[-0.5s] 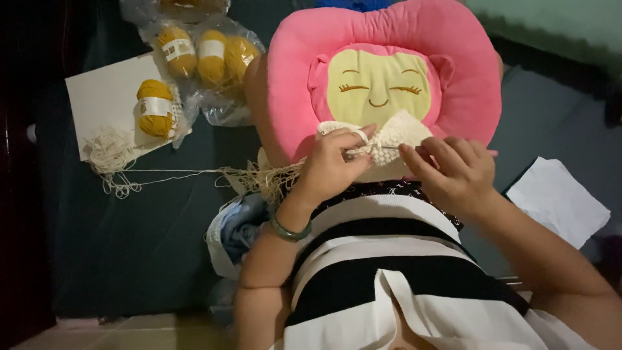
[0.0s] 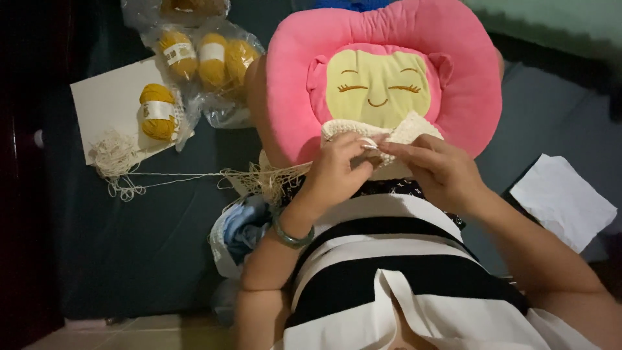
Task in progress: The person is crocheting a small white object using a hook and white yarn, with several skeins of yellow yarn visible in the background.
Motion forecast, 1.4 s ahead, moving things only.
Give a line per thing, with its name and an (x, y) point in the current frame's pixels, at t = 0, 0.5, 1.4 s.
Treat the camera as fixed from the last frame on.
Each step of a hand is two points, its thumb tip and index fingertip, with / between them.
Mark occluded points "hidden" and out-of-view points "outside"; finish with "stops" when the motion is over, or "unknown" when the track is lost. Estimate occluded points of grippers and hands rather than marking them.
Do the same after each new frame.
white crocheted piece: (387, 136) (386, 133) (381, 185)
crochet hook with pink handle: (413, 150) (391, 155) (456, 149)
left hand: (372, 164)/(377, 155) (381, 161)/(381, 133) (365, 185)/(350, 171)
right hand: (409, 156)/(389, 148) (395, 164)/(398, 147) (428, 164)/(426, 160)

